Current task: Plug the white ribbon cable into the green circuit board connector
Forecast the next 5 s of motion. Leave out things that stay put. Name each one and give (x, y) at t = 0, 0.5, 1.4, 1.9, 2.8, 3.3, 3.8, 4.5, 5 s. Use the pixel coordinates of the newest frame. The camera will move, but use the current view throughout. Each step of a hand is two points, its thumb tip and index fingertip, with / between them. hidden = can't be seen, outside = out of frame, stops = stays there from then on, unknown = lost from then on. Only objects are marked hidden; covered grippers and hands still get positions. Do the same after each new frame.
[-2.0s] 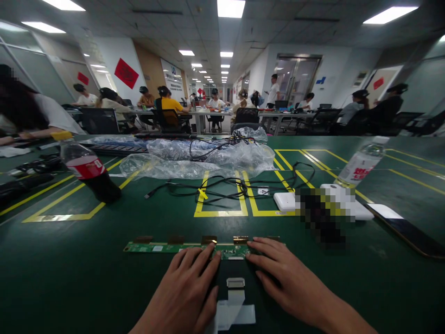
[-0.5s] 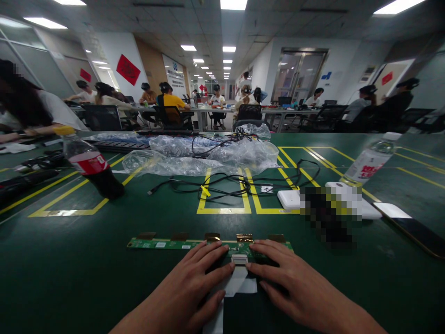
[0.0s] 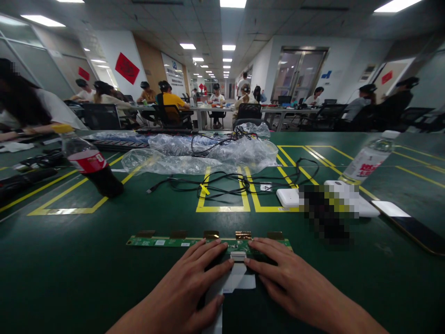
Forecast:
long green circuit board: (209, 243) (210, 243) (201, 240) (156, 236) (104, 227) (81, 223) stops
white ribbon cable: (228, 283) (226, 282) (216, 277) (157, 270) (122, 253) (105, 245) (148, 262) (248, 303) (238, 309)
left hand: (213, 295)/(236, 263) (214, 288)/(235, 262) (209, 278)/(226, 254) (145, 263)/(155, 241) unknown
right hand: (268, 277)/(243, 262) (265, 280)/(243, 262) (271, 266)/(252, 247) (274, 257)/(259, 243) (273, 259)/(259, 243) (272, 258)/(258, 243) (272, 258)/(258, 243) (270, 262)/(257, 244) (268, 272)/(256, 245)

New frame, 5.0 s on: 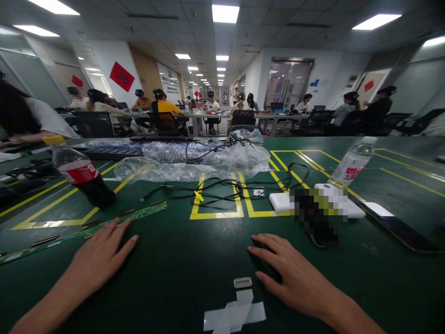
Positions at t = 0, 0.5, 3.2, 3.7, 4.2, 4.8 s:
long green circuit board: (82, 233) (134, 237) (202, 247) (206, 246) (207, 245) (210, 245)
white ribbon cable: (231, 317) (231, 317) (213, 296) (212, 283) (227, 275) (220, 279)
right hand: (260, 276)/(248, 250) (263, 268)/(249, 249) (257, 293)/(233, 267) (253, 288)/(233, 259) (252, 288)/(233, 256) (256, 285)/(237, 258)

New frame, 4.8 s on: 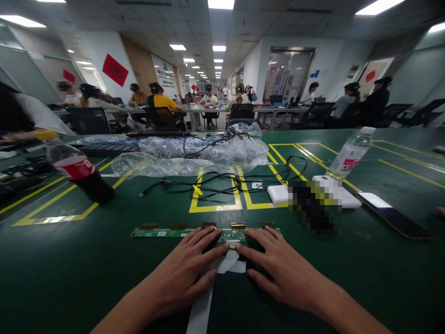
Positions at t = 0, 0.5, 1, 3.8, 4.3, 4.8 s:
long green circuit board: (207, 234) (207, 235) (207, 232) (69, 232) (69, 232) (88, 237)
white ribbon cable: (218, 267) (220, 268) (221, 266) hidden (236, 299) (236, 299)
right hand: (253, 272)/(234, 247) (256, 269)/(237, 249) (254, 270)/(237, 246) (259, 245)/(249, 239) stops

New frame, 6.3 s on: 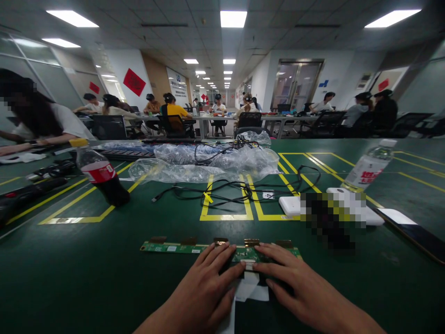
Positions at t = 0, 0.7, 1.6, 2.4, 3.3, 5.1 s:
long green circuit board: (220, 250) (220, 251) (220, 250) (220, 249) (129, 243) (100, 240)
white ribbon cable: (240, 291) (239, 292) (238, 289) (238, 287) (133, 272) hidden
left hand: (225, 289)/(247, 266) (224, 293)/(245, 275) (225, 292)/(246, 272) (223, 288)/(244, 270) (134, 262)/(143, 244) unknown
right hand: (272, 284)/(250, 267) (272, 283)/(252, 270) (272, 283)/(254, 271) (272, 285)/(253, 270) (277, 266)/(263, 258) (275, 265)/(260, 257)

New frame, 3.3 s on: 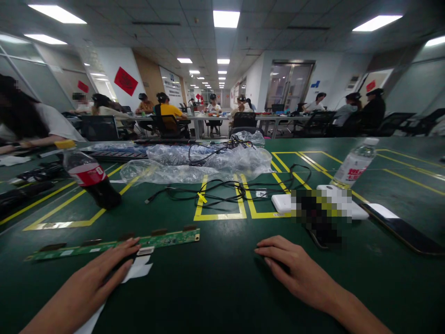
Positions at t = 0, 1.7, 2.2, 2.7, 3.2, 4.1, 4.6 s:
long green circuit board: (120, 245) (90, 242) (90, 242) (154, 250) (202, 256) (213, 251) (212, 253)
white ribbon cable: (125, 274) hidden (232, 319) (232, 319) (232, 319) (235, 294) (234, 290)
right hand: (267, 261)/(254, 254) (265, 260)/(251, 253) (266, 262)/(253, 255) (265, 261)/(251, 253) (268, 255)/(254, 250) (260, 277)/(245, 264) (265, 283)/(243, 274)

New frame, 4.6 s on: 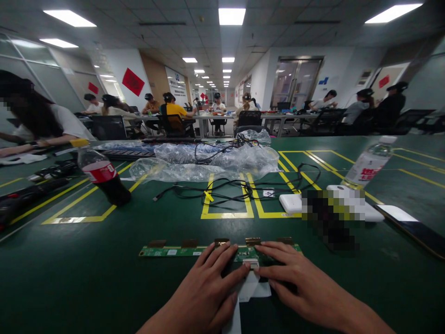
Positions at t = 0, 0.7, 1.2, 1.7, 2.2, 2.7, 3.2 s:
long green circuit board: (220, 251) (220, 252) (222, 249) (221, 249) (219, 248) (182, 247) (101, 230)
white ribbon cable: (243, 290) (243, 291) (242, 287) (241, 287) (237, 288) (193, 281) (111, 250)
left hand: (225, 293)/(251, 268) (227, 293)/(249, 271) (229, 303)/(248, 268) (231, 299)/(248, 267) (228, 282)/(240, 257) (190, 272)/(199, 247) (117, 233)/(122, 224)
right hand: (276, 284)/(253, 275) (275, 279)/(257, 272) (275, 278)/(255, 267) (274, 278)/(255, 268) (274, 280)/(252, 270) (285, 245)/(293, 260) (283, 246)/(299, 264)

